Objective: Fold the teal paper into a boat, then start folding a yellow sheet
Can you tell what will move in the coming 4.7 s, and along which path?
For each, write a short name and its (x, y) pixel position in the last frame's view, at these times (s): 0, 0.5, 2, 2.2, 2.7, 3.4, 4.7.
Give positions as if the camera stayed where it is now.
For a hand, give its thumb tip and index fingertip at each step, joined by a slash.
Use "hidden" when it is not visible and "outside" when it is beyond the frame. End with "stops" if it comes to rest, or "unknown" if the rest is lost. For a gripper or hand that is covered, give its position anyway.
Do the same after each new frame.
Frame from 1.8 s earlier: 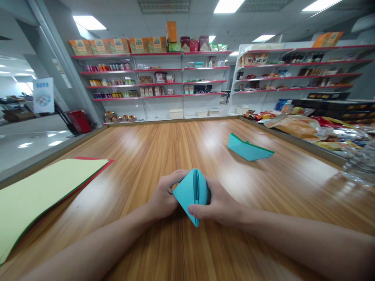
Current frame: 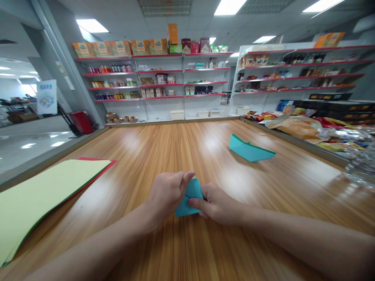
teal folded paper: (190, 197) (186, 204) (192, 184) (192, 188) (195, 205) (191, 182) (193, 185)
left hand: (194, 174)/(183, 192) (192, 173)/(183, 189) (195, 180)/(193, 182) (196, 185)/(193, 194) (195, 201)/(181, 207) (192, 178)/(194, 182) (195, 179)/(193, 182)
right hand: (188, 205)/(200, 216) (188, 202)/(199, 224) (194, 182)/(195, 190) (194, 184)/(196, 192) (192, 195)/(206, 203) (197, 174)/(199, 188) (196, 175)/(200, 193)

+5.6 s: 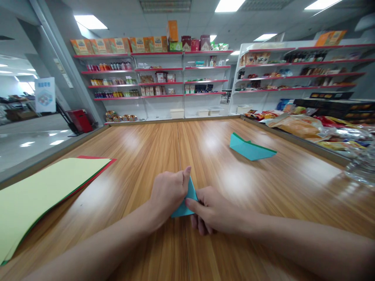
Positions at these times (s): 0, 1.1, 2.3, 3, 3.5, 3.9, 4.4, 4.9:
teal folded paper: (187, 201) (186, 224) (182, 222) (187, 193) (190, 205) (194, 214) (195, 210) (191, 214)
left hand: (188, 170)/(182, 188) (201, 178)/(185, 200) (189, 171)/(178, 194) (181, 162)/(175, 184) (189, 167)/(180, 188) (198, 174)/(188, 195) (194, 173)/(185, 194) (192, 176)/(180, 194)
right hand: (184, 202)/(195, 224) (185, 215)/(211, 255) (186, 221)/(211, 255) (186, 199)/(196, 226) (185, 211)/(201, 244) (190, 227)/(200, 261) (182, 227)/(193, 260) (192, 191)/(207, 210)

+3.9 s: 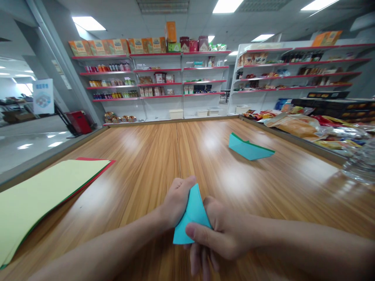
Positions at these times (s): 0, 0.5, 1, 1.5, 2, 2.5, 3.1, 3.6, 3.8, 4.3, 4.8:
teal folded paper: (192, 215) (194, 210) (190, 215) (188, 208) (191, 189) (199, 198) (193, 171) (191, 181) (191, 176) (193, 186) (193, 182)
left hand: (196, 175)/(187, 195) (192, 174)/(184, 194) (190, 176)/(179, 195) (188, 172)/(179, 190) (184, 166)/(175, 185) (193, 167)/(183, 192) (195, 175)/(194, 189) (193, 178)/(190, 182) (191, 176)/(187, 183) (194, 181)/(196, 176) (192, 180)/(194, 169)
right hand: (188, 227)/(198, 261) (181, 227)/(192, 260) (190, 192)/(206, 210) (189, 199)/(196, 237) (193, 175)/(196, 197) (180, 229)/(187, 246) (202, 169)/(205, 183) (196, 180)/(202, 192) (197, 175)/(200, 184) (201, 176)/(196, 170) (201, 176)/(196, 168)

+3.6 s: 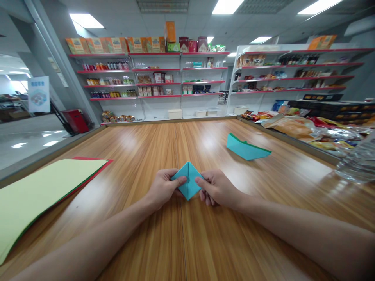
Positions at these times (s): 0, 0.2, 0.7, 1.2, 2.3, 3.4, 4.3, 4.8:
teal folded paper: (189, 180) (189, 176) (191, 185) (191, 181) (190, 181) (190, 181) (191, 190) (191, 190)
left hand: (191, 177)/(187, 182) (189, 176)/(185, 182) (192, 180)/(193, 175) (190, 179)/(191, 169) (188, 178)/(188, 169) (187, 177)/(188, 169) (187, 176)/(186, 174) (188, 177)/(189, 172)
right hand: (194, 179)/(200, 191) (195, 174)/(197, 184) (199, 175)/(194, 169) (199, 175)/(194, 167) (199, 179)/(192, 167) (198, 179)/(192, 167) (197, 179)/(197, 173) (198, 180)/(198, 173)

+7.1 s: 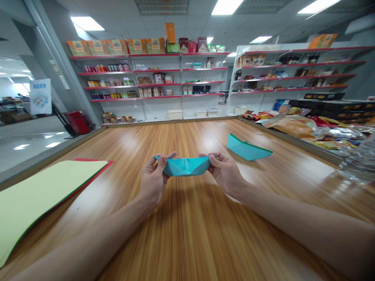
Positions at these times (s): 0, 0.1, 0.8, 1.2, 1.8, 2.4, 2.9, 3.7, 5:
teal folded paper: (186, 167) (187, 170) (195, 169) (190, 194) (194, 186) (193, 190) (194, 192) (200, 193) (191, 198)
left hand: (165, 155)/(166, 160) (169, 158)/(168, 162) (171, 160)/(179, 160) (179, 165)/(195, 188) (199, 182)/(199, 186) (200, 181)/(198, 188) (203, 188)/(196, 195) (208, 188)/(204, 193) (199, 177)/(194, 204)
right hand: (210, 156)/(211, 158) (209, 160)/(207, 158) (213, 154)/(206, 159) (203, 168)/(199, 177) (208, 164)/(200, 172) (204, 181)/(188, 172) (194, 189)/(188, 173) (193, 176)/(196, 182) (199, 175)/(207, 206)

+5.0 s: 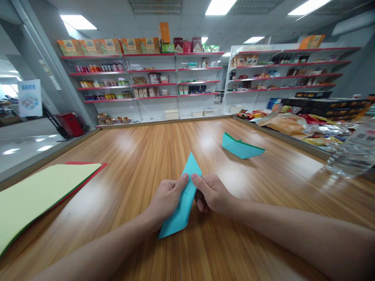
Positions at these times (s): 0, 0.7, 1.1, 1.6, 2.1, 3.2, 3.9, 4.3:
teal folded paper: (184, 198) (182, 199) (182, 197) (181, 191) (182, 196) (179, 201) (171, 228) (171, 223)
left hand: (192, 177)/(187, 204) (181, 169)/(175, 192) (179, 168)/(173, 191) (174, 168)/(169, 189) (181, 168)/(175, 190) (184, 175)/(179, 194) (190, 177)/(185, 205) (186, 170)/(177, 193)
right hand: (191, 175)/(199, 206) (181, 196)/(196, 230) (176, 206)/(195, 241) (172, 221)/(186, 249) (172, 217)/(187, 249) (185, 185)/(199, 216) (184, 199)/(203, 236) (177, 205)/(198, 251)

